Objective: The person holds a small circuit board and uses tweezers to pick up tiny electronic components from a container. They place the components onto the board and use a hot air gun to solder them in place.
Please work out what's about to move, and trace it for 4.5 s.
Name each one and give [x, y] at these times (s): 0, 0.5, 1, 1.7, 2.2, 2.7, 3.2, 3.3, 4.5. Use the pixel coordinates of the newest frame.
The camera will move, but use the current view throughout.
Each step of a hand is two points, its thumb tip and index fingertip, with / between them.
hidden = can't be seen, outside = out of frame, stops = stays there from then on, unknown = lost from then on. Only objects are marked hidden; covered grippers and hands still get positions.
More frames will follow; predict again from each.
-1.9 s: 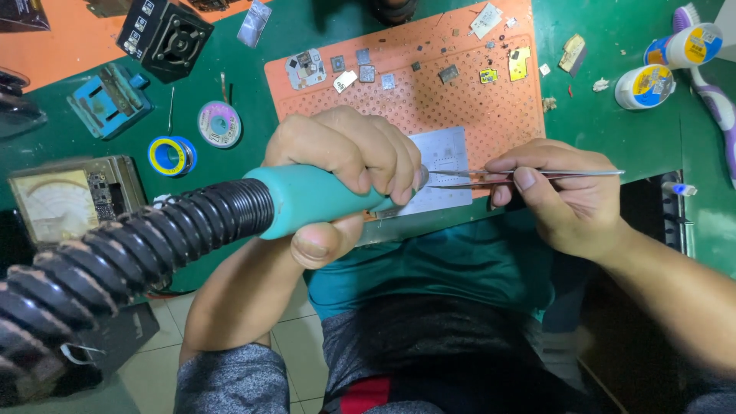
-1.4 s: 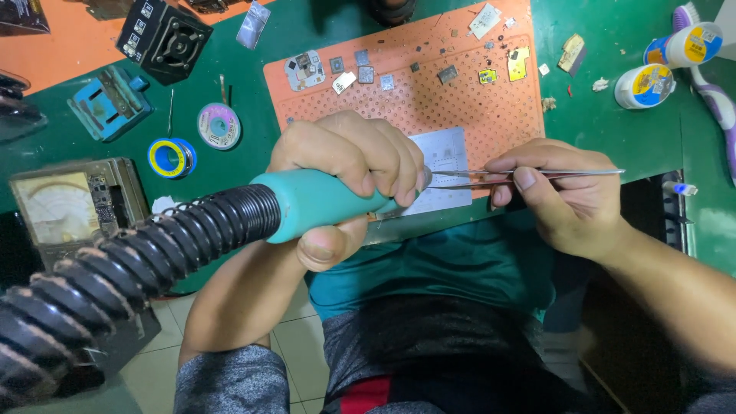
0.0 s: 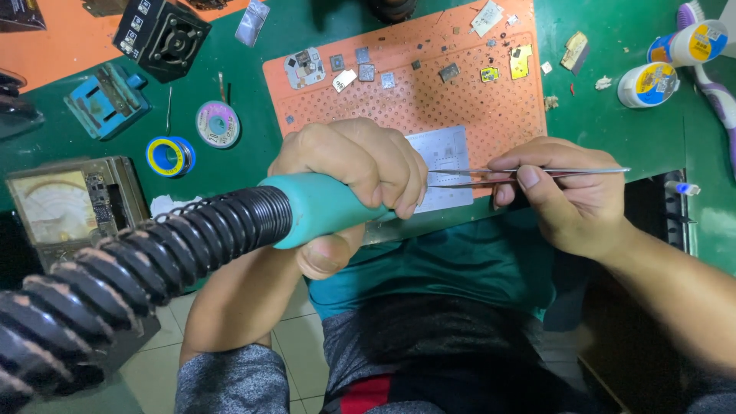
teal hot air gun with black hose: [331, 205] [326, 202] [319, 196] [316, 195] [315, 194] [306, 188] [311, 193] stops
left hand: [328, 252]/[368, 196] [324, 247]/[365, 195] [317, 238]/[358, 183] [314, 236]/[352, 180] [315, 237]/[353, 181] [310, 231]/[348, 178] [312, 239]/[353, 186] [316, 239]/[356, 190] [310, 236]/[352, 178]

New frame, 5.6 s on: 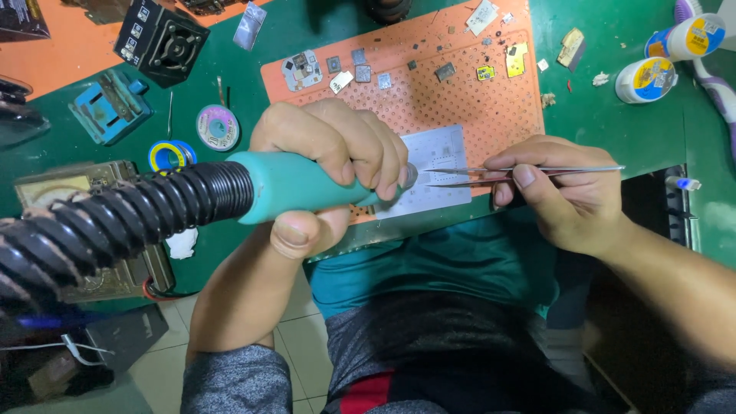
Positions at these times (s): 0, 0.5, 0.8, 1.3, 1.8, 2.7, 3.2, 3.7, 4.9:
teal hot air gun with black hose: [305, 184] [306, 187] [305, 187] [307, 188] [307, 188] [314, 192] [308, 190] [312, 187] [322, 197]
left hand: [305, 225]/[341, 173] [302, 230]/[341, 174] [302, 232]/[342, 174] [302, 232]/[342, 175] [302, 234]/[342, 177] [306, 236]/[351, 187] [298, 232]/[342, 174] [299, 227]/[345, 175] [312, 241]/[355, 188]

